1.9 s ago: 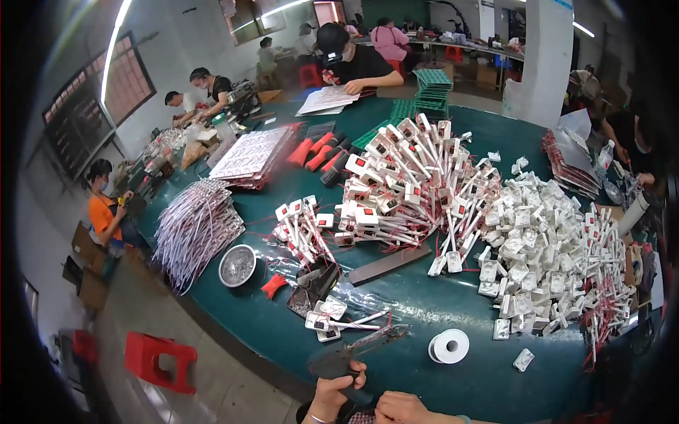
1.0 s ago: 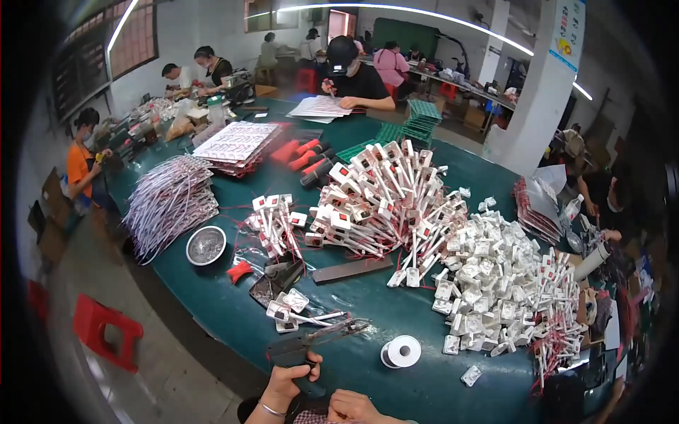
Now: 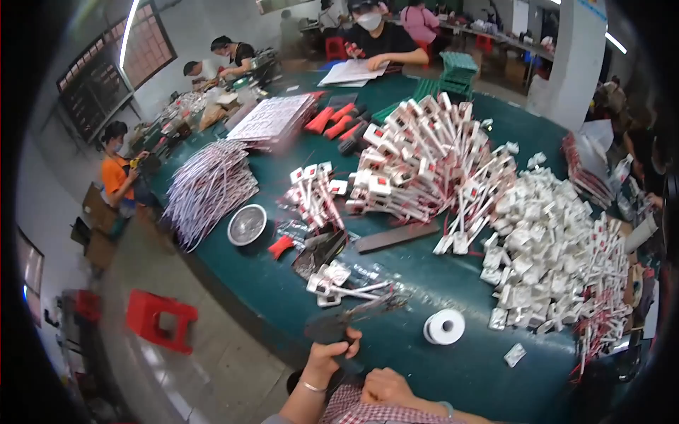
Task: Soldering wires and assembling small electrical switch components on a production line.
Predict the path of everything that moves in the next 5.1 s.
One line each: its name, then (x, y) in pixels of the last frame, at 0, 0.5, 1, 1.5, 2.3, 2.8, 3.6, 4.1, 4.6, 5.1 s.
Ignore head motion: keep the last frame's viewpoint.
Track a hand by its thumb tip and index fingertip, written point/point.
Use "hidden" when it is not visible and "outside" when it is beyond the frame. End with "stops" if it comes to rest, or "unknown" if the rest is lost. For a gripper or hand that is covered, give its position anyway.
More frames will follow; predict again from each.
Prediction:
dark green soldering gun: (333, 325) (331, 322) (332, 321) (332, 319) (330, 317) (330, 317) (329, 318) (317, 316) stops
white square plastic switch base: (515, 355) (515, 355) (515, 355) (515, 355) (515, 355) (515, 355) (515, 355) (515, 355) (509, 351) (496, 337)
left hand: (343, 345)/(351, 331) (338, 342)/(346, 330) (340, 341)/(348, 329) (338, 339)/(346, 327) (338, 338)/(346, 326) (337, 338)/(346, 326) (336, 338)/(345, 326) (321, 335)/(330, 322) stops
right hand: (364, 390)/(374, 390) (362, 390)/(368, 391) (358, 393)/(366, 394) (357, 397)/(365, 397) (359, 398)/(363, 398) (357, 398)/(364, 398) (356, 400)/(367, 399) (453, 372)/(461, 380) (497, 356)/(517, 338) (507, 338)/(499, 323)

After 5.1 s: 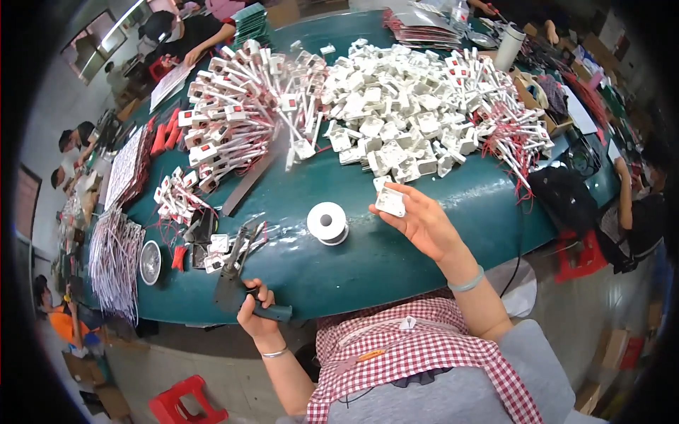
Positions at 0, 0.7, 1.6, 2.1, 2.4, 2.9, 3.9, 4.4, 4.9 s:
white square plastic switch base: (390, 201) (332, 218) (326, 218) (330, 229) (331, 228) (332, 229) (322, 232) stops
white square plastic cover: (303, 148) (303, 148) (303, 148) (303, 148) (303, 148) (303, 148) (303, 148) (307, 149) (328, 139)
left hand: (249, 299)/(249, 284) (254, 305)/(255, 288) (255, 307)/(255, 290) (260, 309)/(262, 293) (261, 308)/(263, 292) (260, 310)/(262, 293) (256, 313)/(256, 297) (255, 308)/(255, 292) (250, 299)/(251, 284)
right hand: (405, 195)/(387, 187) (338, 207)/(342, 209) (328, 221)/(330, 195) (330, 242)/(321, 215) (332, 240)/(321, 214) (333, 243)/(319, 218) (330, 270)/(310, 210) (311, 162)/(310, 151) (336, 154)/(331, 145)

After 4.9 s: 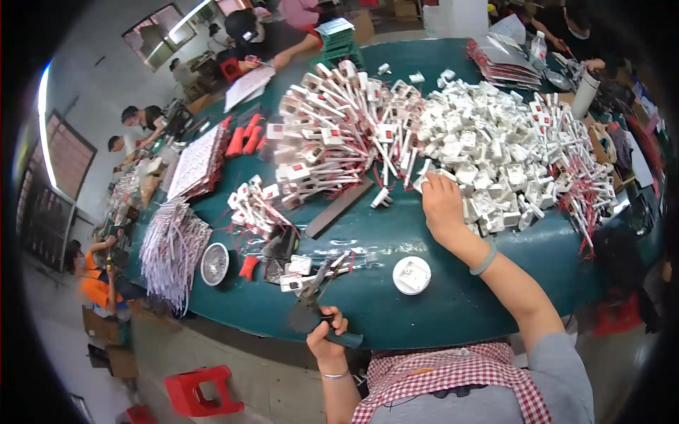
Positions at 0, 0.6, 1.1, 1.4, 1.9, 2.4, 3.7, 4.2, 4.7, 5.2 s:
dark green soldering gun: (308, 312) (313, 312) (311, 316) (310, 315) (310, 313) (354, 292) (381, 300) (381, 303) (401, 314) (392, 303)
white switch housing with tube and red wires: hidden hidden hidden hidden (392, 168) (402, 307) (430, 312) (429, 314) (455, 318) (446, 321)
small white plastic cover: (381, 198) (433, 204) hidden hidden hidden hidden hidden hidden hidden hidden
left hand: (322, 325)/(325, 311) (327, 327)/(332, 312) (326, 331)/(329, 316) (325, 331)/(328, 315) (326, 330)/(328, 315) (369, 306)/(363, 288) (412, 312)/(394, 297) (413, 310)/(398, 298) (431, 318)/(417, 304) (418, 317)/(406, 301)
right hand: (427, 198)/(423, 188) (443, 209)/(435, 202) (415, 194)/(407, 186) (387, 173)/(393, 167) (422, 205)/(426, 202) (454, 302)/(454, 297) (433, 298)/(430, 286) (432, 301)/(433, 299) (449, 305)/(448, 304) (430, 322)/(432, 320)

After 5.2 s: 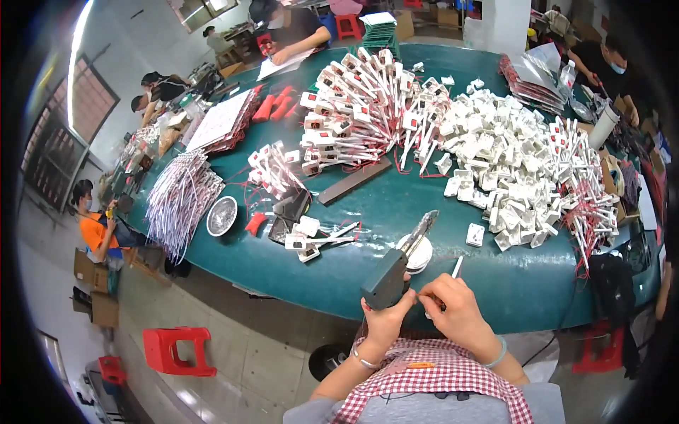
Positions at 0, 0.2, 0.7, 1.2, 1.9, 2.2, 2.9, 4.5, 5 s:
dark green soldering gun: (389, 273) (389, 274) (389, 233) (391, 243) (357, 308) (356, 318) (356, 320) (393, 267) (382, 254)
white switch housing with tube and red wires: (439, 300) (445, 299) (447, 277) (435, 262) (433, 262) (430, 263) (428, 262) (429, 262) (427, 273)
left hand: (413, 292)/(403, 274) (411, 290)/(399, 271) (403, 249)/(395, 241) (403, 258)/(394, 245) (371, 312)/(363, 304) (370, 325)/(363, 317) (371, 326)/(363, 321) (411, 279)/(403, 270) (407, 267)/(397, 254)
right hand: (423, 298)/(426, 296) (428, 296)/(433, 294) (433, 266)/(436, 265) (424, 256)/(427, 254) (421, 257)/(425, 255) (421, 256)/(425, 255) (419, 256)/(423, 255) (421, 254)/(426, 252) (419, 270)/(421, 266)

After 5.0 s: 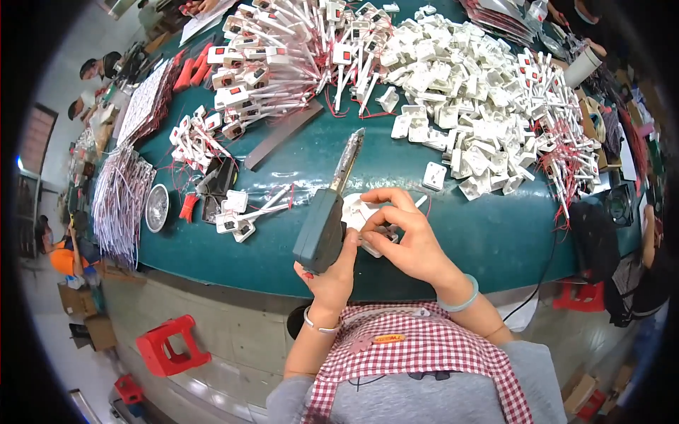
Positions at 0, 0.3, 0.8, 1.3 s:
dark green soldering gun: (321, 223) (325, 211) (320, 202) (299, 308)
left hand: (354, 234)/(339, 220) (345, 222)/(327, 212) (342, 219)/(327, 207) (321, 311)/(308, 303)
right hand: (369, 237)/(371, 232) (364, 222)/(368, 219) (365, 220)/(370, 218) (363, 216)/(366, 216)

